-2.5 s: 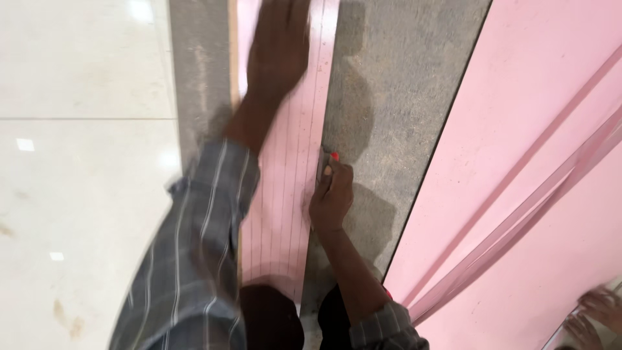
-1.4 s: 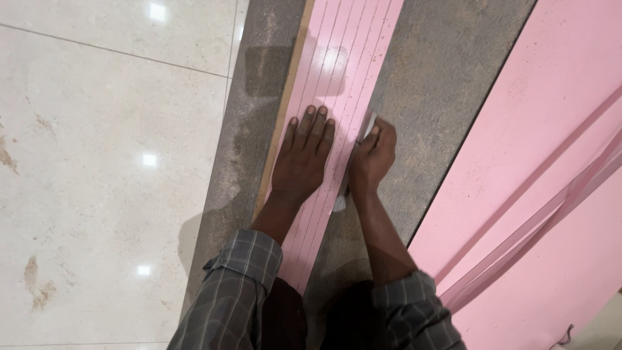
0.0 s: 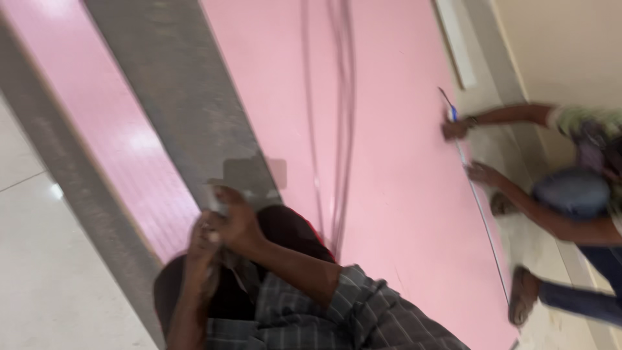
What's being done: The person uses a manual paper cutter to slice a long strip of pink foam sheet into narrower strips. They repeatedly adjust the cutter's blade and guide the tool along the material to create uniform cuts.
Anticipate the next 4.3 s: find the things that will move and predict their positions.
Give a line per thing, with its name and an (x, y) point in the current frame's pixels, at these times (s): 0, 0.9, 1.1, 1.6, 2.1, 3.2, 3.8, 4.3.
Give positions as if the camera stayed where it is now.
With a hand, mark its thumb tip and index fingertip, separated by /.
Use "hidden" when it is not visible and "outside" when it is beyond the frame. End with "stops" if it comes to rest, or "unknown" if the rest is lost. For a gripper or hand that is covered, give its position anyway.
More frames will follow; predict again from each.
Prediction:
hand plane with red knobs: (216, 228) (240, 329) (238, 329) (235, 327) (260, 295) (375, 260) (423, 309) (408, 226)
bunch of thin pink strips: (342, 126) (342, 126) (342, 126) (331, 149) (371, 175) (383, 193) (391, 199) (386, 259)
left hand: (218, 234)/(209, 212) (225, 322)/(241, 303) (220, 324)/(236, 305) (219, 322)/(235, 310) (248, 283)/(263, 278) (392, 266)/(374, 236) (439, 312)/(431, 290) (418, 211)/(407, 220)
right hand: (211, 213)/(216, 190) (314, 259)/(313, 250) (333, 246)/(337, 233) (330, 263)/(334, 262) (391, 267)/(389, 261) (407, 284)/(396, 280) outside outside

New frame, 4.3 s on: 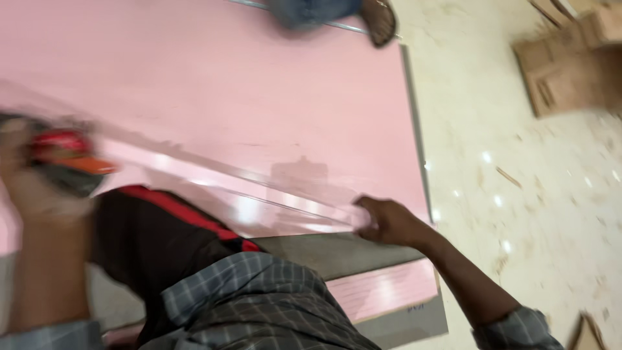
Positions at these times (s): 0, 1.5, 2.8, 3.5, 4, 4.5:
hand plane with red knobs: (60, 154) (277, 169) (130, 201) (68, 245) (51, 269) (26, 329)
bunch of thin pink strips: (185, 167) (168, 149) (100, 127) (104, 104) outside outside
left hand: (27, 135)/(41, 153) (288, 165)/(281, 167) (123, 187)/(129, 184) (49, 232)/(62, 230) (4, 268)/(44, 252) outside/(6, 327)
right hand: (355, 236)/(353, 206) (451, 213)/(455, 212) (343, 137)/(341, 137) (303, 116)/(307, 119) (221, 157)/(224, 141) (179, 182)/(170, 163)

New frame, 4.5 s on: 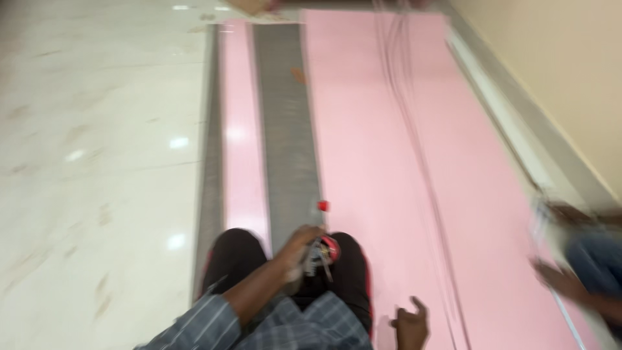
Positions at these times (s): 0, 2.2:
hand plane with red knobs: (322, 243) outside

